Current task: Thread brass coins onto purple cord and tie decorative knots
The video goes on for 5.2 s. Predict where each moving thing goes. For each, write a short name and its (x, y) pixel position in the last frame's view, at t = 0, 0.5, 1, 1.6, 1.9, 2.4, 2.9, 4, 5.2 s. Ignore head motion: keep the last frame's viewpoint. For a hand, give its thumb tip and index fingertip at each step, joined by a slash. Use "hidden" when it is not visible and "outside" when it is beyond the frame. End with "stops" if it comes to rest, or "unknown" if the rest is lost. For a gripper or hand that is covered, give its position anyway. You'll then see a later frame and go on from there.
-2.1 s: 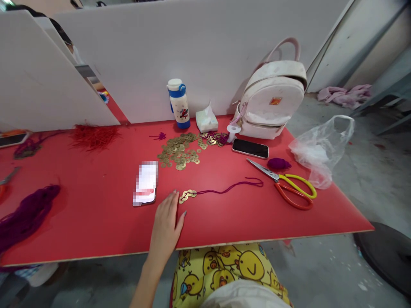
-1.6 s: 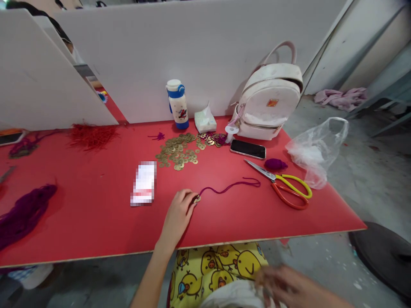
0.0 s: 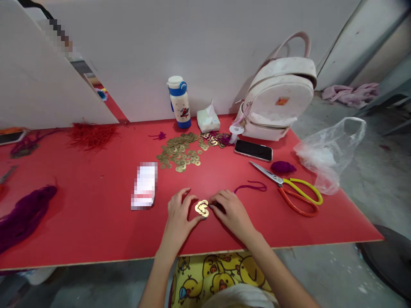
brass coins strung on purple cord: (202, 208) (203, 207) (203, 207) (204, 208) (204, 207) (206, 209) (206, 208) (206, 210) (213, 200)
left hand: (201, 214)/(197, 201) (199, 214)/(201, 202) (204, 216)/(209, 206) (205, 217)/(211, 206) (206, 218)/(213, 206) (207, 220)/(215, 208) (205, 221)/(214, 209) (204, 222)/(213, 209) (245, 247)/(245, 242)
right hand: (212, 204)/(210, 205) (212, 204)/(210, 205) (214, 204)/(211, 205) (226, 210)/(223, 229) (244, 211)/(239, 220) (220, 210)/(216, 210) (219, 208)/(216, 205) (293, 228)/(275, 229) (259, 215)/(249, 209)

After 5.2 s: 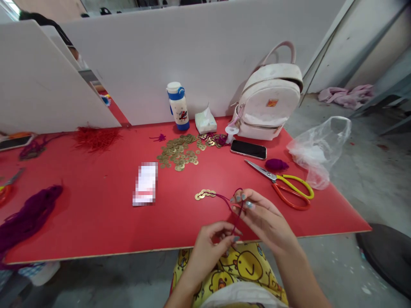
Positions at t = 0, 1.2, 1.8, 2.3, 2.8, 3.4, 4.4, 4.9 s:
brass coins strung on purple cord: (208, 193) (202, 196) (199, 195) (199, 197) (199, 198) (199, 198) (200, 194) (202, 192)
left hand: (238, 236)/(240, 233) (198, 203)/(200, 205) (197, 196)/(197, 195) (195, 203)/(197, 194) (194, 204)/(198, 195) (195, 203)/(198, 195) (196, 200)/(198, 195) (197, 197)/(199, 193)
right hand: (248, 204)/(240, 200) (206, 203)/(202, 193) (205, 192)/(202, 193) (205, 200)/(204, 204) (205, 201)/(203, 203) (205, 198)/(205, 201) (205, 195)/(202, 196) (207, 193)/(203, 189)

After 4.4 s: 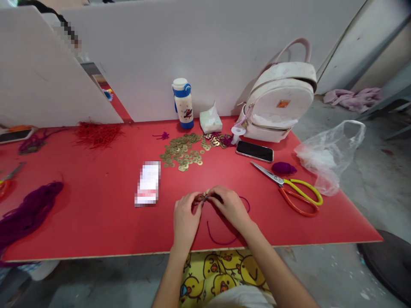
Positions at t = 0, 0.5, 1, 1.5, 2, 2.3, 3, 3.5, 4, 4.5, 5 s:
brass coins strung on purple cord: (204, 196) (206, 193) (206, 194) (205, 194) (205, 195) (207, 194) (208, 191) (208, 190) (209, 190) (211, 189) (213, 195)
left hand: (200, 202)/(202, 196) (201, 198)/(203, 195) (200, 198)/(203, 195) (199, 199)/(202, 193) (200, 197)/(203, 194) (202, 198)/(204, 194) (203, 195)/(204, 193) (201, 193)/(202, 195) (202, 195)/(203, 192) (197, 195)/(199, 196) (190, 213)/(194, 215)
right hand: (209, 197)/(206, 197) (212, 195)/(207, 191) (210, 195)/(205, 192) (209, 195)/(205, 192) (210, 194)/(205, 194) (211, 193)/(206, 192) (211, 192)/(206, 190) (211, 193)/(207, 190) (211, 193)/(207, 190) (214, 189)/(211, 187) (203, 214)/(195, 213)

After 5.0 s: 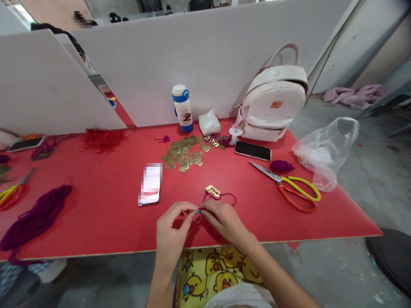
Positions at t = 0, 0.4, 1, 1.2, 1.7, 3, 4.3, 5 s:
brass coins strung on purple cord: (212, 192) (212, 192) (209, 195) (209, 196) (208, 197) (206, 193) (221, 181) (212, 170)
left hand: (190, 210)/(194, 212) (207, 211)/(212, 206) (202, 203)/(208, 201) (201, 203)/(207, 202) (201, 204)/(206, 203) (200, 208)/(207, 199) (219, 173)/(223, 177) (213, 167)/(212, 169)
right hand: (203, 211)/(196, 210) (200, 245)/(204, 251) outside outside (252, 294)/(256, 302) (305, 201)/(287, 206) (226, 161)/(228, 160) (241, 150)/(241, 150)

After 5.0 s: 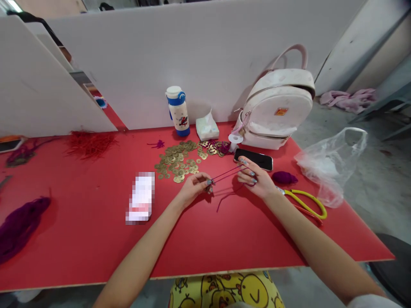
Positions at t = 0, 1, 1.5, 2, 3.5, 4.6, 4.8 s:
brass coins strung on purple cord: (211, 185) (218, 194) (215, 193) (216, 198) (217, 195) stops
left hand: (213, 182)/(210, 182) (220, 190)/(219, 193) (222, 191)/(218, 191) (222, 192)/(217, 194) (223, 194)/(220, 192) (222, 193)/(219, 196) (219, 187)/(216, 196)
right hand: (244, 163)/(244, 163) (256, 152)/(256, 153) (253, 154)/(254, 155) (252, 155)/(252, 153) (222, 185)/(229, 195) stops

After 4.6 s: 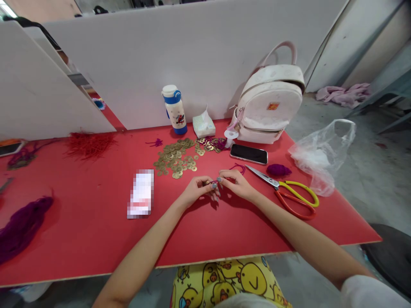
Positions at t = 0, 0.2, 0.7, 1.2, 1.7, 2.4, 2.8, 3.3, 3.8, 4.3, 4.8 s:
brass coins strung on purple cord: (215, 187) (212, 187) (208, 187) (208, 186) (204, 182) (206, 184) (206, 182) (210, 183) (208, 182) (207, 183) (200, 179)
left hand: (217, 186)/(215, 189) (214, 180)/(213, 189) (211, 177)/(209, 186) (211, 177)/(208, 186) (207, 171)/(205, 181) (207, 175)/(209, 182) (206, 173)/(208, 176) (209, 178)/(212, 181) (206, 175)/(210, 178) (208, 175)/(212, 180) (201, 169)/(203, 174)
right hand: (218, 178)/(226, 187) (218, 178)/(225, 188) (216, 181)/(211, 177) (216, 180)/(215, 180) (215, 183)/(213, 183) (214, 182)/(212, 186) (215, 178)/(209, 177) (213, 181)/(212, 182) (216, 175)/(213, 177) (214, 179)/(214, 180) (210, 188)/(202, 179)

